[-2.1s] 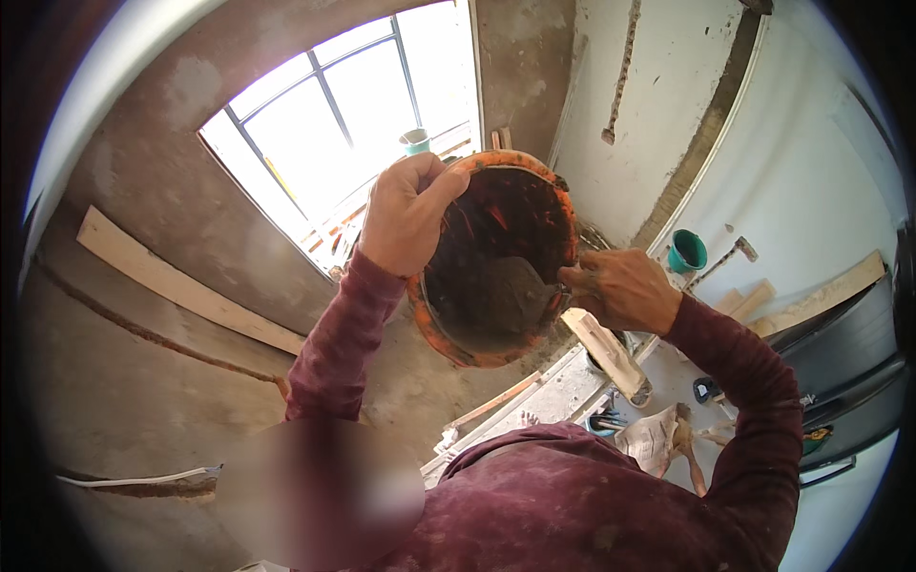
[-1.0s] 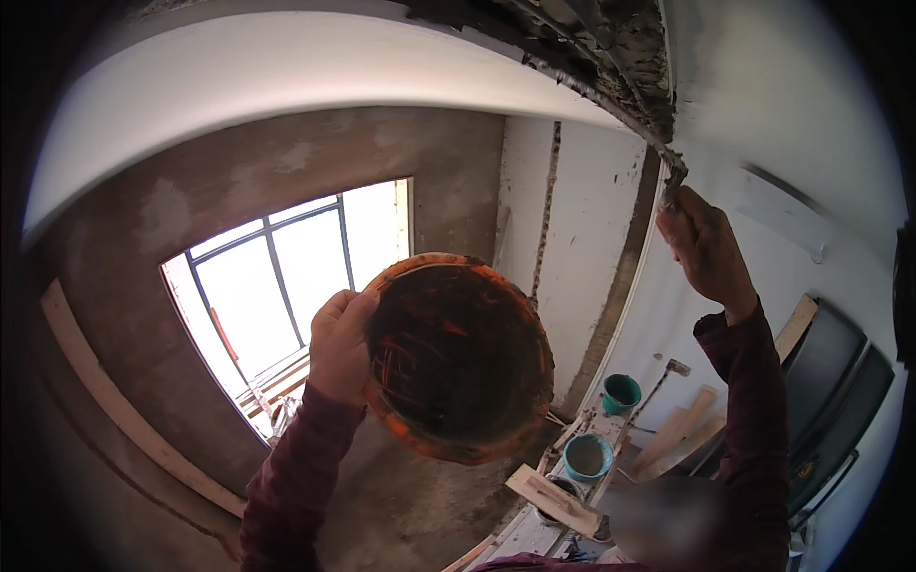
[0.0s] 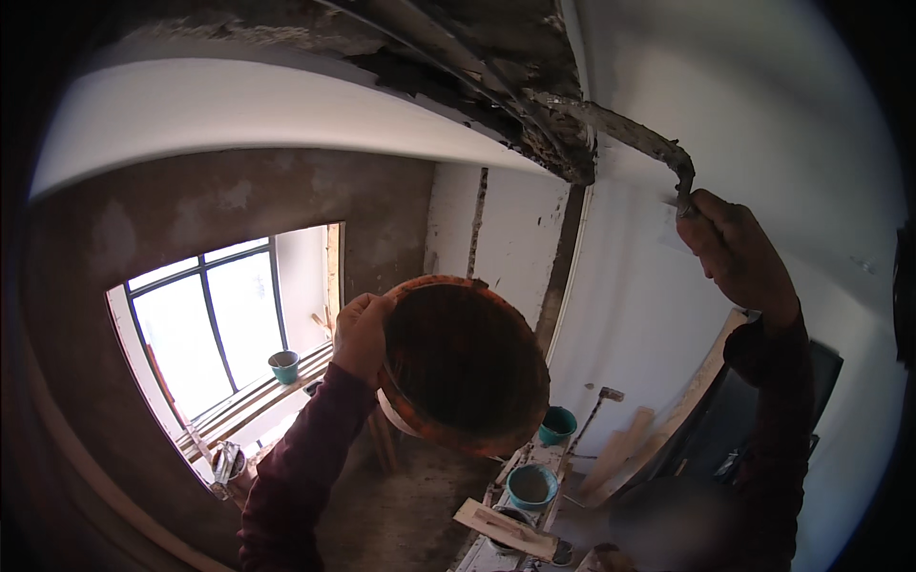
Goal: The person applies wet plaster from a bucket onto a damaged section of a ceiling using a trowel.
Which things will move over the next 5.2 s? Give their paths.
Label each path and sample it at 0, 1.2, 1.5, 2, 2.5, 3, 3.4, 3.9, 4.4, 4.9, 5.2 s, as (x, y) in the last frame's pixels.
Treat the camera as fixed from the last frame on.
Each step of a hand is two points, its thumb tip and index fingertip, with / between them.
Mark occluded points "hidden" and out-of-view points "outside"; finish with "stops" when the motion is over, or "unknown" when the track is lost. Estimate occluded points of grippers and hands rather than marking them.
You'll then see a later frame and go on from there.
orange plaster bucket: (461, 366) (451, 376) (450, 350) (454, 285) (449, 255) (426, 271) (402, 354) (400, 412) (403, 411) (439, 313) (477, 274)
steel trowel with wooden handle: (647, 140) (559, 96) (564, 97) (578, 95) (607, 206) (541, 160) (519, 325) (450, 435) (445, 451) (579, 297) (665, 180)
left hand: (389, 297)/(394, 310) (396, 307)/(401, 323) (394, 276)/(400, 288) (381, 201)/(394, 215) (375, 165)/(386, 177) (351, 194)/(360, 199) (365, 257)/(374, 269) (377, 325)/(373, 342) (357, 334)/(359, 351) (359, 230)/(369, 246) (394, 173)/(406, 189)
right hand: (685, 219)/(698, 231) (610, 160)/(649, 168) (578, 146)/(605, 143) (607, 166)/(621, 159) (632, 303)/(643, 293) (546, 214)/(557, 209) (571, 332)/(566, 305) (487, 410)/(476, 399) (490, 474)/(480, 451) (616, 365)/(624, 356) (725, 271)/(721, 277)

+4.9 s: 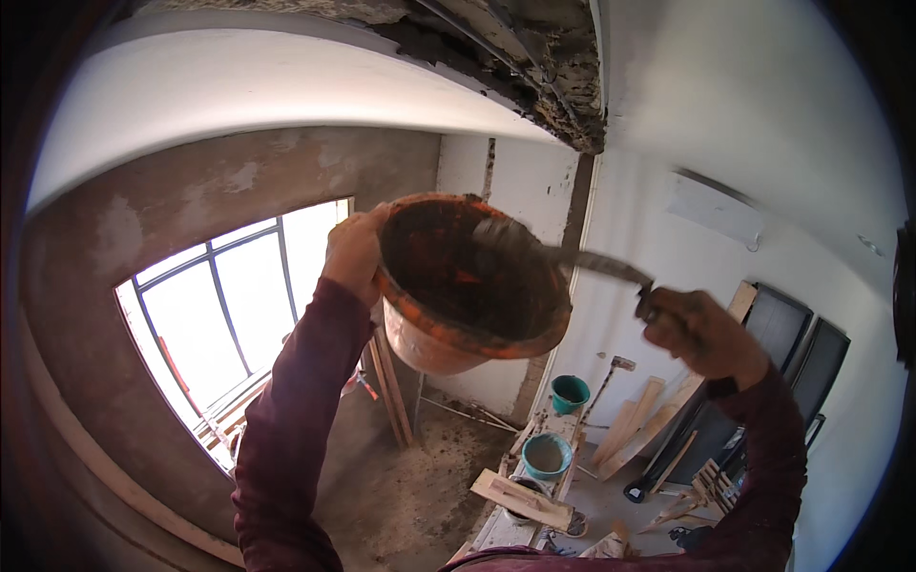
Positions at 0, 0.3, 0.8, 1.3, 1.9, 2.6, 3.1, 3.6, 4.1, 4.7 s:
orange plaster bucket: (467, 283) (504, 243) (534, 240) (533, 231) (539, 220) (546, 212) (543, 188) (509, 202) (455, 229) (452, 215)
steel trowel with wooden handle: (608, 266) (694, 154) (686, 90) (651, 71) (608, 61) (560, 73) (628, 54) (632, 134) (555, 110) (517, 102)
left hand: (382, 202)/(393, 217) (417, 143)/(430, 159) (443, 135)/(460, 147) (441, 118)/(459, 131) (454, 112)/(463, 129) (467, 106)/(460, 115) (455, 81)/(462, 86) (449, 101)/(446, 108) (390, 138)/(402, 148) (386, 107)/(395, 118)
right hand: (646, 334)/(652, 326) (751, 246)/(747, 251) (741, 174)/(753, 199) (707, 151)/(731, 180) (663, 135)/(668, 132) (585, 125)/(594, 133) (669, 129)/(679, 144) (666, 207)/(672, 201) (550, 149)/(560, 138) (531, 162)/(537, 166)

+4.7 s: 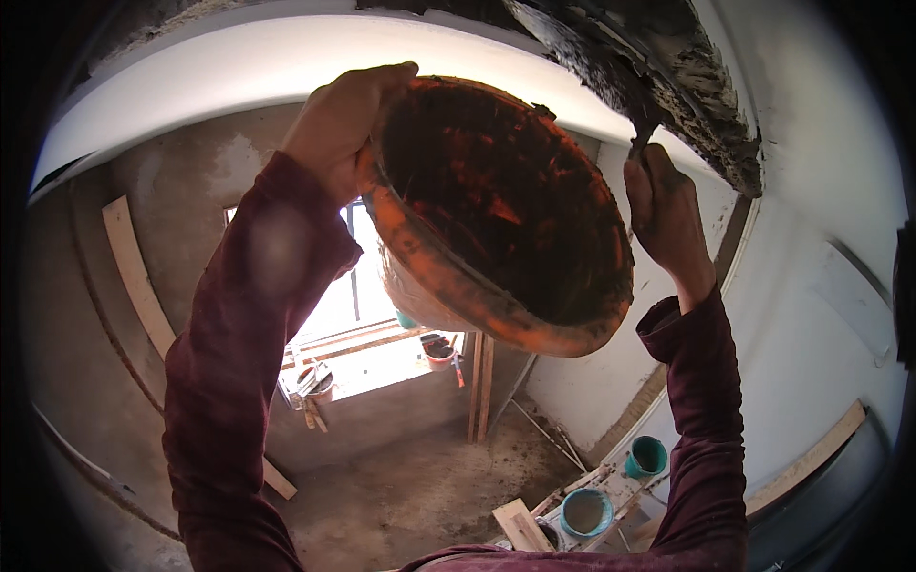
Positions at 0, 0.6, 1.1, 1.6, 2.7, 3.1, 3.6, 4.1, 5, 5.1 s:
orange plaster bucket: (494, 214) (455, 254) (453, 258) (426, 410) (386, 528) (407, 534) (409, 517) (478, 483) (606, 338) (624, 324)
steel trowel with wooden handle: (613, 79) (553, 85) (566, 183) (505, 406) (422, 542) (420, 553) (435, 545) (738, 465) hidden hidden
left hand: (410, 74)/(424, 86) (381, 128)/(401, 143) (377, 136)/(399, 157) (393, 341)/(388, 362) (376, 485)/(356, 496) (401, 494)/(378, 501) (367, 463)/(363, 481) (421, 402)/(424, 416) (526, 176)/(540, 184) (529, 155)/(543, 160)
right hand: (628, 165)/(641, 173) (592, 155)/(569, 180) (623, 252)/(608, 271) (563, 426)/(559, 408) (457, 539)/(467, 534) (462, 560)/(464, 549) outside/(473, 570) outside/(754, 546) unknown

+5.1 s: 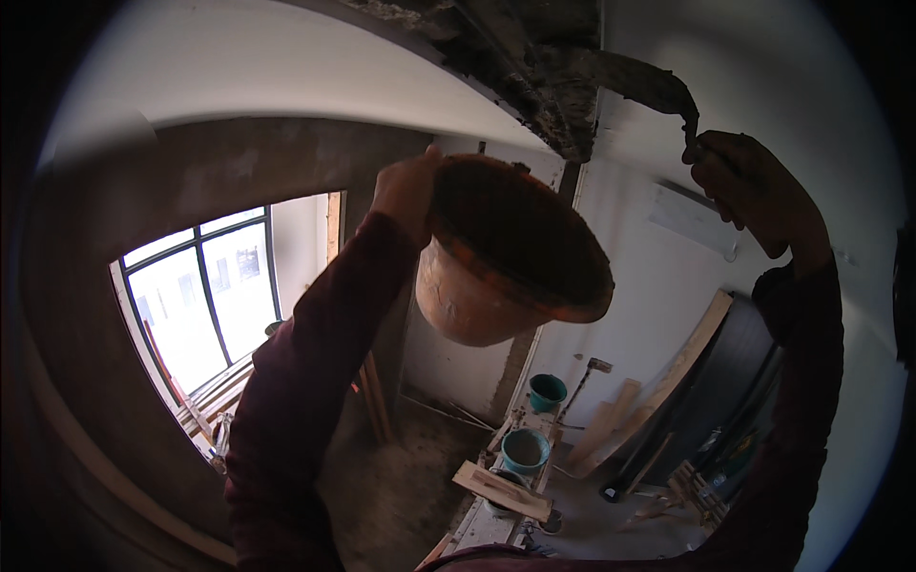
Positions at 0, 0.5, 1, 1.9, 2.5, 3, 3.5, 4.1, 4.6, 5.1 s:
orange plaster bucket: (508, 252) (505, 225) (502, 220) (516, 202) (514, 196) (458, 208) (419, 305) (424, 332) (489, 247) (520, 219)
steel trowel with wooden handle: (651, 86) (603, 69) (585, 66) (616, 73) (688, 130) (587, 161) (477, 317) (470, 358) (641, 210) (671, 90)
left hand: (436, 164)/(441, 166) (447, 110)/(450, 131) (446, 106)/(452, 124) (443, 87)/(451, 101) (446, 78)/(451, 91) (404, 93)/(411, 112) (402, 187)/(404, 213) (383, 227)/(389, 254) (406, 146)/(428, 168) (441, 101)/(459, 119)
right hand: (693, 164)/(693, 167) (651, 130)/(657, 117) (607, 123)/(615, 108) (648, 148)/(663, 149) (722, 222)/(724, 214) (621, 225)/(623, 205) (519, 297)/(510, 285) (528, 380)/(512, 355) (673, 283)/(667, 261) (718, 165)/(713, 162)

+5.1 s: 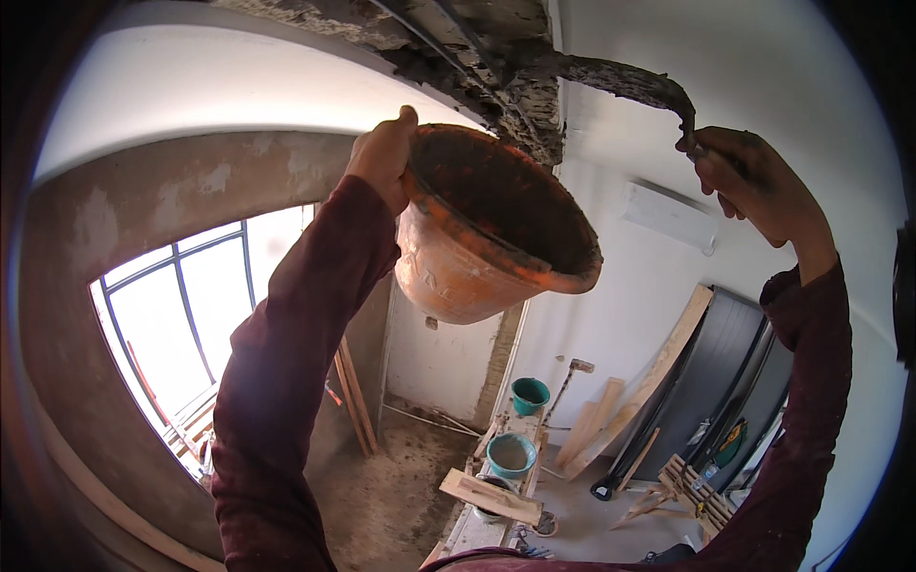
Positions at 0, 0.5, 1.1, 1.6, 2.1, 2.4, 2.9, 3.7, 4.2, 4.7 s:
orange plaster bucket: (491, 225) (486, 219) (484, 223) (484, 206) (464, 213) (466, 210) (446, 223) (464, 252) (467, 256) (466, 273)
steel trowel with wooden handle: (644, 86) (591, 67) (550, 76) (592, 85) (569, 60) (604, 77) (567, 149) (616, 59) (651, 66) (612, 47)
left hand: (407, 107)/(426, 124) (410, 99)/(421, 118) (408, 105)/(416, 123) (393, 86)/(399, 102) (388, 89)/(396, 107) (384, 84)/(393, 102) (380, 103)/(388, 121) (387, 138)/(407, 158) (391, 152)/(406, 171) (394, 170)/(410, 187)
right hand: (695, 161)/(689, 157) (643, 127)/(652, 138) (561, 123)/(580, 118) (626, 162)/(631, 154) (594, 122)/(607, 118) (648, 144)/(657, 146) (612, 220)/(612, 200) (670, 120)/(679, 113) (698, 127)/(705, 125) (664, 111)/(672, 105)

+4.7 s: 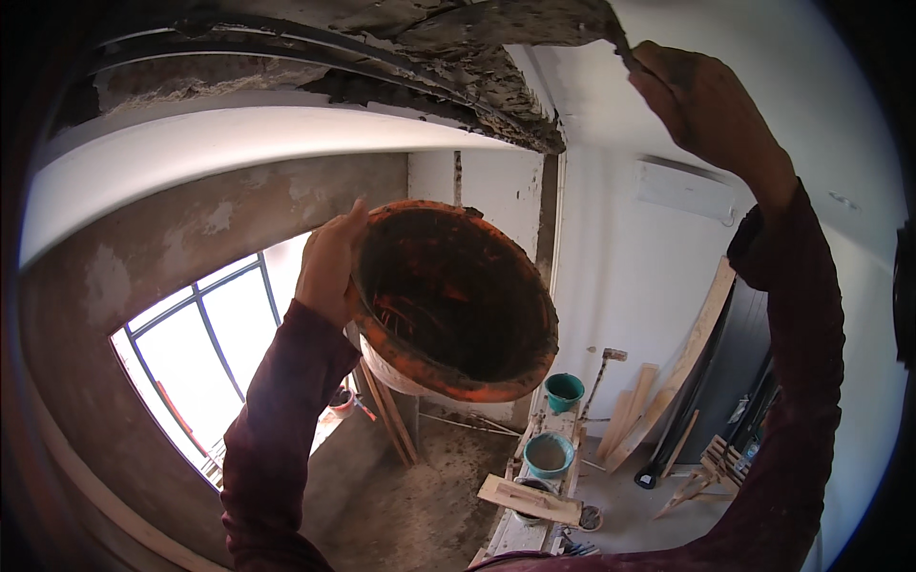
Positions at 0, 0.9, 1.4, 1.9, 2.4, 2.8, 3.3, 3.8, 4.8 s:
orange plaster bucket: (451, 300) (443, 349) (437, 391) (432, 386) (420, 473) (444, 502) (431, 506) (432, 509) (432, 567)
steel trowel with wooden handle: (564, 20) (563, 49) (617, 69) (541, 65) (587, 259) (447, 449) (429, 462) (415, 458) (464, 550)
left hand: (359, 205)/(379, 219) (366, 267)/(383, 284) (360, 321)/(378, 334) (364, 333)/(375, 347) (391, 432)/(375, 415) (420, 480)/(355, 442) (414, 499)/(365, 462) (411, 502)/(343, 461) (393, 562)/(388, 567)
right hand: (641, 83)/(650, 74) (616, 100)/(628, 90) (661, 126)/(672, 128) (585, 104)/(589, 91) (635, 305)/(630, 285) (488, 470)/(490, 451) (469, 462)/(468, 445) (451, 453)/(446, 436) (490, 546)/(481, 543)

